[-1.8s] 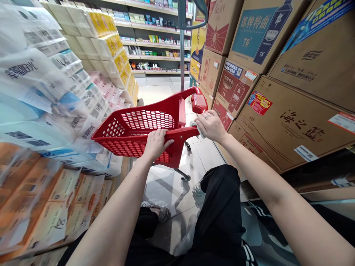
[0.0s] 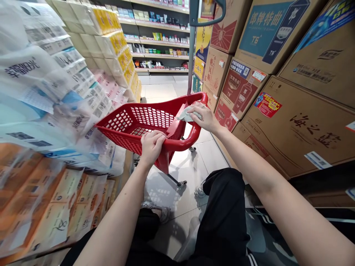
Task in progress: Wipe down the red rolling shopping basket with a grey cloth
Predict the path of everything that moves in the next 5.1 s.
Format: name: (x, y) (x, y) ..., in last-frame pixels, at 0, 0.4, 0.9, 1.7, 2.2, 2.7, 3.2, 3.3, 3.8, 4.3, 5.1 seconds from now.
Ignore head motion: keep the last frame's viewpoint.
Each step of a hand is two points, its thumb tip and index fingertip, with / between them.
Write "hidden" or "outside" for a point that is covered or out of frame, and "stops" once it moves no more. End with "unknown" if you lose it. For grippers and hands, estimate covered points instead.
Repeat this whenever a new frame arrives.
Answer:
red rolling shopping basket: (154, 129) (154, 129) (152, 132) (160, 134) (161, 136) (160, 136) (162, 133) stops
grey cloth: (187, 115) (190, 108) (185, 116) (191, 128) (195, 119) (197, 117) (212, 111) (218, 110) (212, 118) (201, 113) (207, 109)
left hand: (163, 136)/(168, 142) (160, 139)/(166, 145) (152, 141)/(159, 149) (158, 143)/(164, 152) (158, 143)/(165, 152) (162, 142)/(170, 150) (169, 138)/(174, 146) (170, 136)/(175, 144) (172, 135)/(177, 142) (174, 135)/(178, 143) (183, 136)/(186, 143)
right hand: (192, 113)/(188, 112) (192, 103)/(191, 104) (185, 106)/(187, 112) (191, 115)/(195, 121) (199, 110)/(196, 114) (203, 109)/(198, 112) (221, 104)/(215, 100) (229, 96)/(221, 93) (205, 103)/(212, 96) (201, 106)/(198, 110) (210, 105)/(207, 106)

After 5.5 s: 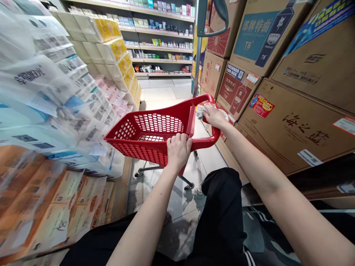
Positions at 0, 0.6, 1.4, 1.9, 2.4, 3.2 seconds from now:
red rolling shopping basket: (160, 134) (159, 135) (152, 139) (146, 142) (144, 143) (142, 145)
grey cloth: (202, 111) (202, 109) (187, 101) (186, 123) (180, 116) (172, 108)
left hand: (191, 139)/(188, 140) (194, 143)/(190, 139) (181, 141)/(174, 146) (179, 144)/(173, 148) (177, 146)/(173, 151) (176, 149)/(173, 154)
right hand: (203, 111)/(202, 108) (206, 105)/(205, 107) (193, 93)/(191, 94) (179, 129)/(186, 118) unknown

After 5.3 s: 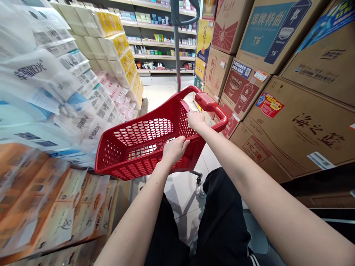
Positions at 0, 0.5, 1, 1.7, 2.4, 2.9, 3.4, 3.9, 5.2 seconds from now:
grey cloth: (190, 118) (196, 122) (203, 125) (182, 134) (190, 135) (188, 135) (170, 142) (192, 136) (171, 146)
left hand: (189, 141)/(184, 145) (189, 139)/(185, 143) (189, 139)/(186, 141) (167, 146)/(164, 149) (168, 144)/(166, 145) (166, 145)/(165, 146) (165, 145)/(164, 146) (165, 146)/(165, 144) (153, 154)/(151, 153)
right hand: (188, 119)/(190, 117) (195, 126)/(197, 123) (200, 127)/(207, 126) (179, 134)/(184, 132) (188, 135)/(193, 126) (189, 133)/(188, 130) (172, 138)/(173, 138) (194, 131)/(192, 128) (170, 141)/(171, 138)

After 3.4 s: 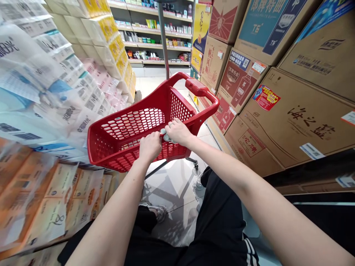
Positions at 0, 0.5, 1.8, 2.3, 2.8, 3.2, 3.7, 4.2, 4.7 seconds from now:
red rolling shopping basket: (145, 132) (147, 133) (149, 131) (153, 128) (155, 128) (157, 127) (157, 126) (157, 125) (154, 126)
grey cloth: (166, 134) (189, 128) (167, 139) (188, 124) (187, 125) (184, 126) (171, 136) (180, 132) (189, 128)
left hand: (160, 138)/(160, 138) (161, 138)/(161, 137) (148, 147)/(146, 146) (154, 144)/(152, 144) (156, 145)/(153, 147) (158, 145)/(155, 145) stops
right hand: (168, 130)/(168, 130) (190, 123)/(188, 120) (166, 133)/(167, 131) (185, 122)/(186, 117) (187, 122)/(184, 119) (187, 128)/(185, 125) (178, 139)/(174, 135) unknown

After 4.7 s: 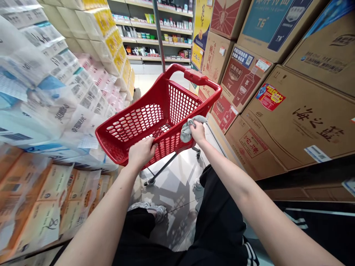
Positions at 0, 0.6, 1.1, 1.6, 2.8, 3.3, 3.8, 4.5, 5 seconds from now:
grey cloth: (190, 128) (182, 125) (176, 130) (154, 143) (157, 142) (186, 119) (168, 135) (152, 142) (175, 126)
left hand: (156, 144)/(154, 145) (153, 148)/(153, 144) (143, 155)/(140, 154) (145, 155)/(142, 153) (143, 155)/(142, 153) (143, 155)/(141, 154) (143, 156)/(142, 155) (144, 154)/(145, 151) (146, 152)/(146, 150)
right hand: (191, 123)/(189, 123) (179, 126)/(180, 120) (173, 132)/(175, 126) (154, 142)/(156, 138) (157, 141)/(156, 136) (187, 117)/(186, 116) (169, 132)/(169, 130) (153, 141)/(153, 139) (174, 128)/(174, 121)

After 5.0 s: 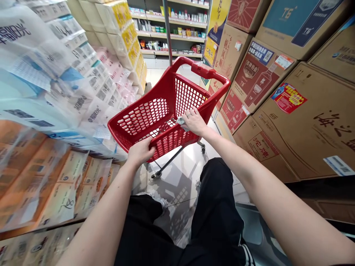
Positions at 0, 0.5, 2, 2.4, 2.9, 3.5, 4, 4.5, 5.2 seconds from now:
grey cloth: (183, 123) (173, 125) (169, 145) (168, 147) (174, 143) (175, 150) (177, 143) (160, 145) (175, 123)
left hand: (154, 147)/(153, 145) (154, 146)/(153, 145) (155, 146)/(154, 143) (153, 147)/(153, 144) (153, 148)/(154, 145) (152, 149)/(152, 146) (151, 150)/(152, 147) (151, 150)/(154, 137) (136, 153)/(137, 153)
right hand: (182, 125)/(182, 118) (177, 131)/(175, 128) (170, 143)/(166, 139) (169, 149)/(164, 143) (174, 148)/(169, 142) (177, 149)/(176, 143) (177, 143)/(176, 141) (161, 146)/(159, 145) (177, 124)/(175, 114)

